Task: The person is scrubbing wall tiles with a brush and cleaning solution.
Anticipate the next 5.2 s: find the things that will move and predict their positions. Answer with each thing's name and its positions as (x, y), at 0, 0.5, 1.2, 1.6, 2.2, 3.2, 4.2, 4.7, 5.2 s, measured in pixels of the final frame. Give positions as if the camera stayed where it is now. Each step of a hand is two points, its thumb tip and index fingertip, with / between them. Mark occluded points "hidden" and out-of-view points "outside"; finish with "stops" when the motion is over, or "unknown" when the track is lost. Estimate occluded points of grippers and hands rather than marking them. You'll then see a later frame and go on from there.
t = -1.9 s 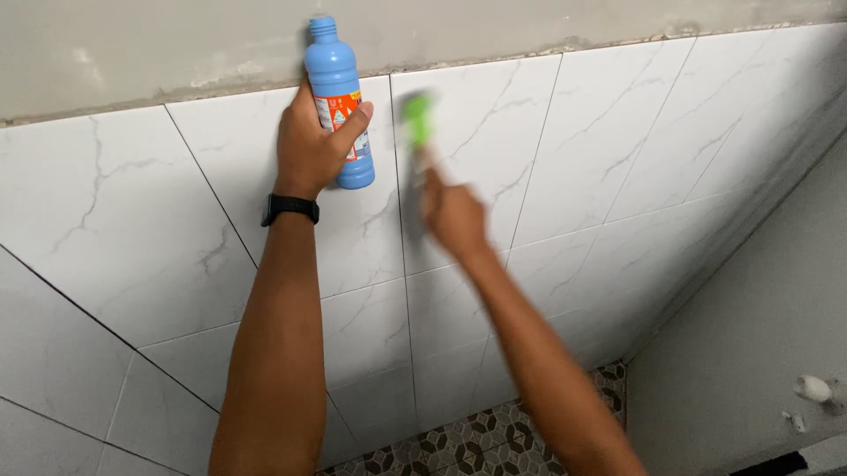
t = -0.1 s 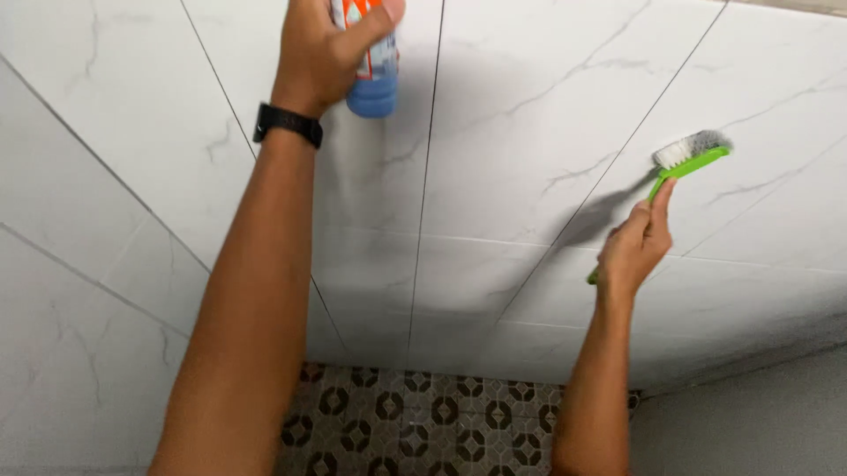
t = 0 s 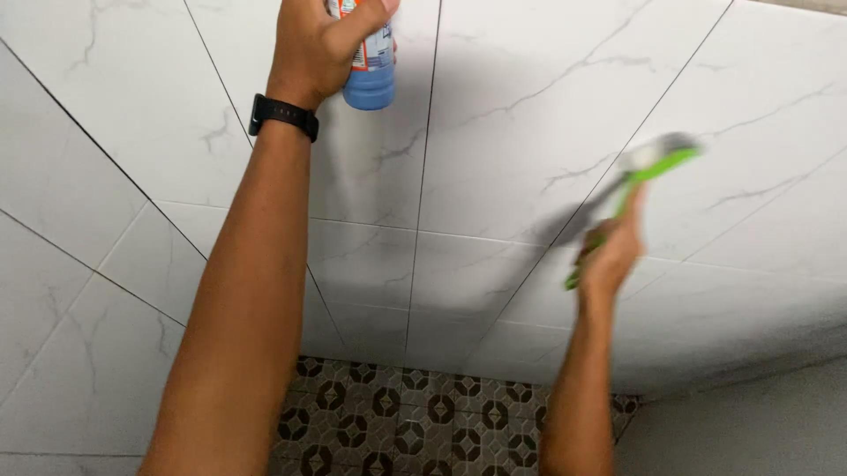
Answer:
blue cleaner bottle: (363, 29) (350, 37) (337, 89) (328, 88) (321, 84) (323, 83) (323, 92) (316, 84) (328, 80)
green scrub brush: (635, 180) (421, 218) (424, 194) (413, 282) (424, 247) (515, 126) (474, 293) (558, 163) (572, 145)
left hand: (385, 4)/(373, 7) (371, 32)/(359, 17) (370, 94)/(355, 75) (360, 94)/(348, 75) (353, 96)/(340, 79) (356, 98)/(347, 89) (354, 104)/(345, 99) (347, 96)/(339, 94) (356, 103)/(342, 88)
right hand: (607, 200)/(632, 175) (416, 245)/(431, 218) (418, 228)/(409, 266) (410, 300)/(400, 328) (424, 275)/(412, 293) (497, 189)/(505, 157) (467, 315)/(474, 297) (539, 209)/(552, 182) (559, 188)/(568, 159)

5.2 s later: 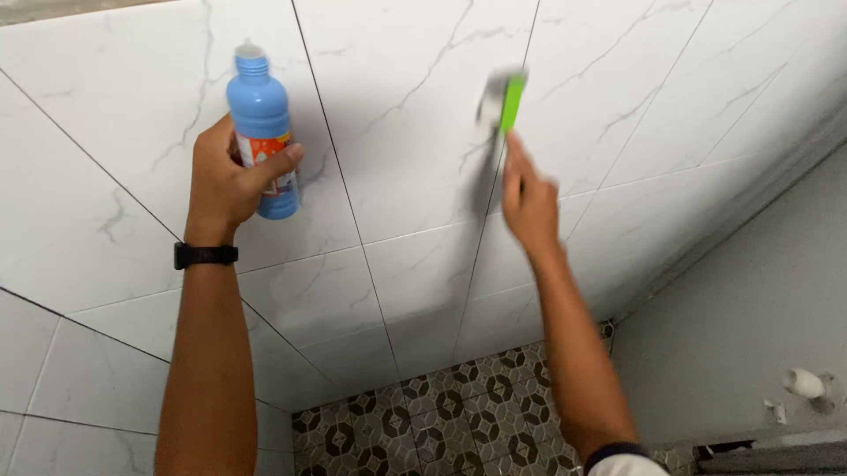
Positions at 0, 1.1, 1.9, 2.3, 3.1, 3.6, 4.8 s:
blue cleaner bottle: (265, 139) (361, 119) (291, 159) (286, 160) (258, 159) (243, 148) (287, 203)
green scrub brush: (507, 127) (398, 180) (349, 204) (567, 157) (454, 201) (566, 187) (476, 233)
left hand: (301, 153)/(280, 141) (344, 156)/(322, 128) (322, 172)/(287, 132) (319, 175)/(284, 140) (291, 168)/(263, 148) (273, 152)/(249, 140) (314, 204)/(299, 195)
right hand: (508, 169)/(508, 140) (416, 222)/(410, 187) (377, 231)/(374, 211) (542, 188)/(559, 162) (448, 242)/(451, 213) (540, 218)/(549, 196) (460, 257)/(470, 246)

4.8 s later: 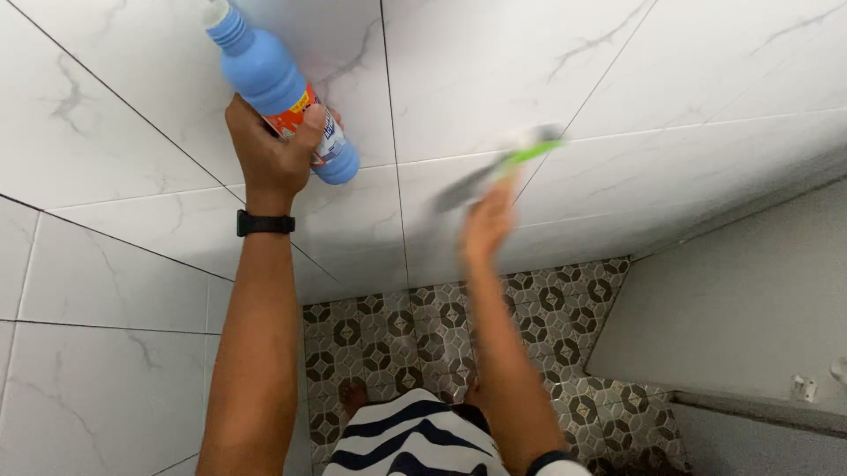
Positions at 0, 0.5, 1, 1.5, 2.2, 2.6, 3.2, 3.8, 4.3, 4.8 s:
blue cleaner bottle: (286, 100) (286, 102) (279, 107) (282, 113) (284, 109) (267, 103) (263, 106) (290, 130) (283, 133) (276, 134)
green scrub brush: (511, 165) (417, 218) (413, 101) outside outside (414, 249) (437, 236) (460, 167) (524, 76) (544, 75)
left hand: (321, 108)/(302, 91) (317, 109)/(302, 90) (319, 123)/(297, 94) (316, 123)/(297, 101) (313, 125)/(299, 102) (296, 121)/(285, 92) (297, 120)/(285, 90) (323, 147)/(307, 124) (318, 150)/(306, 123) (313, 143)/(300, 116)
right hand: (487, 191)/(500, 179) (425, 248)/(424, 221) (416, 167)/(425, 126) (412, 93)/(425, 34) (406, 55)/outside (420, 259)/(424, 237) (439, 253)/(444, 229) (456, 211)/(463, 183) (517, 151)/(527, 115) (537, 146)/(546, 109)

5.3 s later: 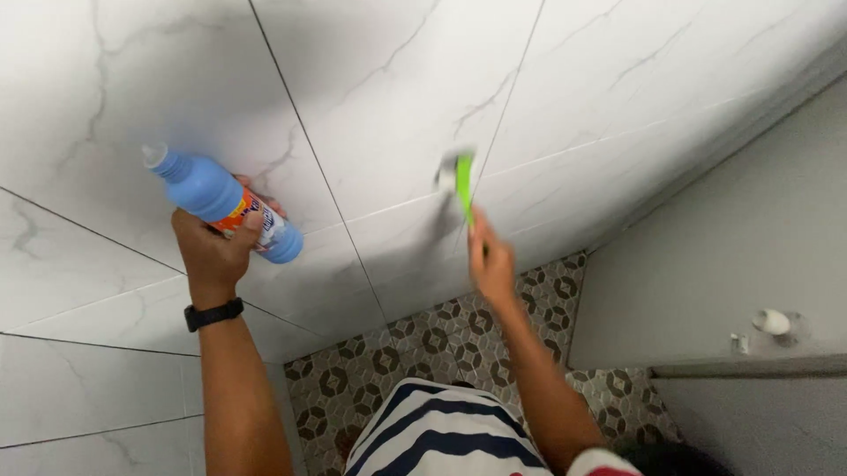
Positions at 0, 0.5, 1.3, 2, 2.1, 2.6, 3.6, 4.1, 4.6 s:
blue cleaner bottle: (228, 208) (204, 200) (187, 197) (158, 171) (164, 176) (148, 157) outside outside outside
green scrub brush: (466, 202) (449, 246) (439, 251) (426, 213) (425, 157) (381, 231) outside outside outside
left hand: (262, 211)/(245, 190) (241, 202)/(224, 182) (213, 192)/(195, 184) (196, 173)/(166, 159) (195, 171)/(161, 151) (190, 169)/(153, 139) outside outside outside
right hand: (473, 230)/(473, 206) (461, 266)/(462, 245) (443, 267)/(446, 244) (426, 235)/(433, 208) (427, 190)/(431, 160) (388, 257)/(386, 226) (317, 73)/outside outside (495, 7)/outside

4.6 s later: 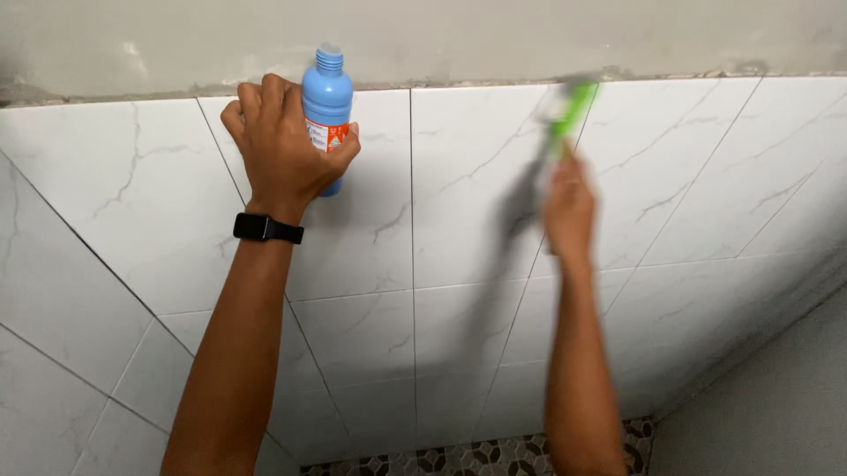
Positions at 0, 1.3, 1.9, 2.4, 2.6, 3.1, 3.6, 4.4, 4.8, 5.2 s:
blue cleaner bottle: (328, 123) (323, 120) (328, 124) (325, 121) (329, 116) (337, 110) stops
green scrub brush: (561, 132) (484, 136) (417, 148) (582, 119) (452, 117) (603, 128) (446, 122) (435, 215) (446, 107) (453, 232)
left hand: (348, 129)/(308, 107) (349, 121)/(306, 104) (351, 129)/(312, 120) (350, 127)/(309, 116) (357, 122)/(317, 115) (365, 114)/(328, 107) (364, 113)/(323, 104) stops
right hand: (557, 167)/(563, 139) (488, 177)/(494, 141) (438, 196)/(431, 157) (570, 156)/(575, 129) (466, 163)/(464, 122) (583, 161)/(590, 132) (448, 174)/(444, 135) (435, 245)/(436, 214) (444, 157)/(445, 118) (456, 261)/(456, 230)

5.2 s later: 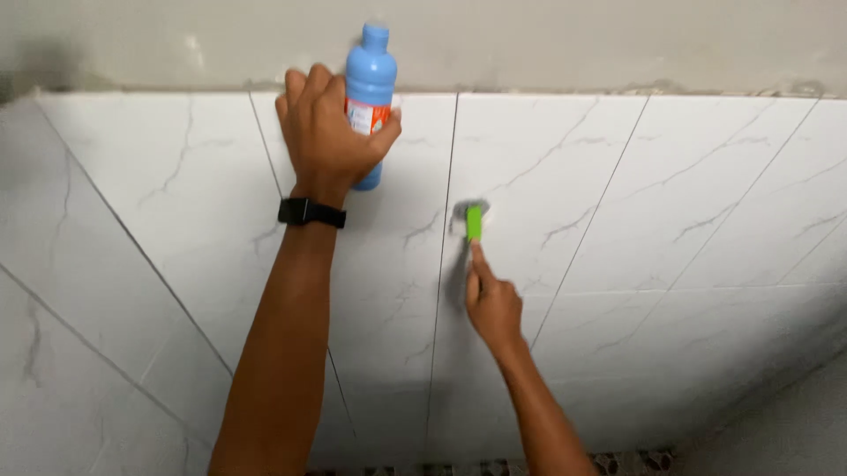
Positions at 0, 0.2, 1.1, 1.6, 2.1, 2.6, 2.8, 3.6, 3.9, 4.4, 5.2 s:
blue cleaner bottle: (368, 108) (369, 114) (373, 115) (364, 123) (375, 108) (390, 113) (392, 125) (392, 127) (397, 129) (381, 130) (388, 129)
green scrub brush: (474, 239) (516, 137) (547, 219) (607, 134) (576, 225) (552, 277) (576, 241) (631, 144) (460, 180) (596, 136) (520, 160)
left hand: (392, 115)/(356, 104) (395, 117)/(358, 112) (392, 123)/(359, 122) (386, 129)/(354, 128) (403, 114)/(367, 102) (424, 118)/(397, 106) (422, 128)/(398, 121) (422, 130)/(406, 115) (426, 129)/(403, 114) (411, 135)/(388, 114) (413, 133)/(393, 115)
right hand: (476, 268)/(478, 238) (510, 184)/(514, 149) (546, 253)/(550, 226) (599, 171)/(604, 142) (572, 252)/(574, 229) (548, 296)/(553, 274) (572, 266)/(578, 240) (616, 189)/(623, 158) (490, 217)/(485, 181) (579, 173)/(591, 143) (519, 200)/(519, 182)

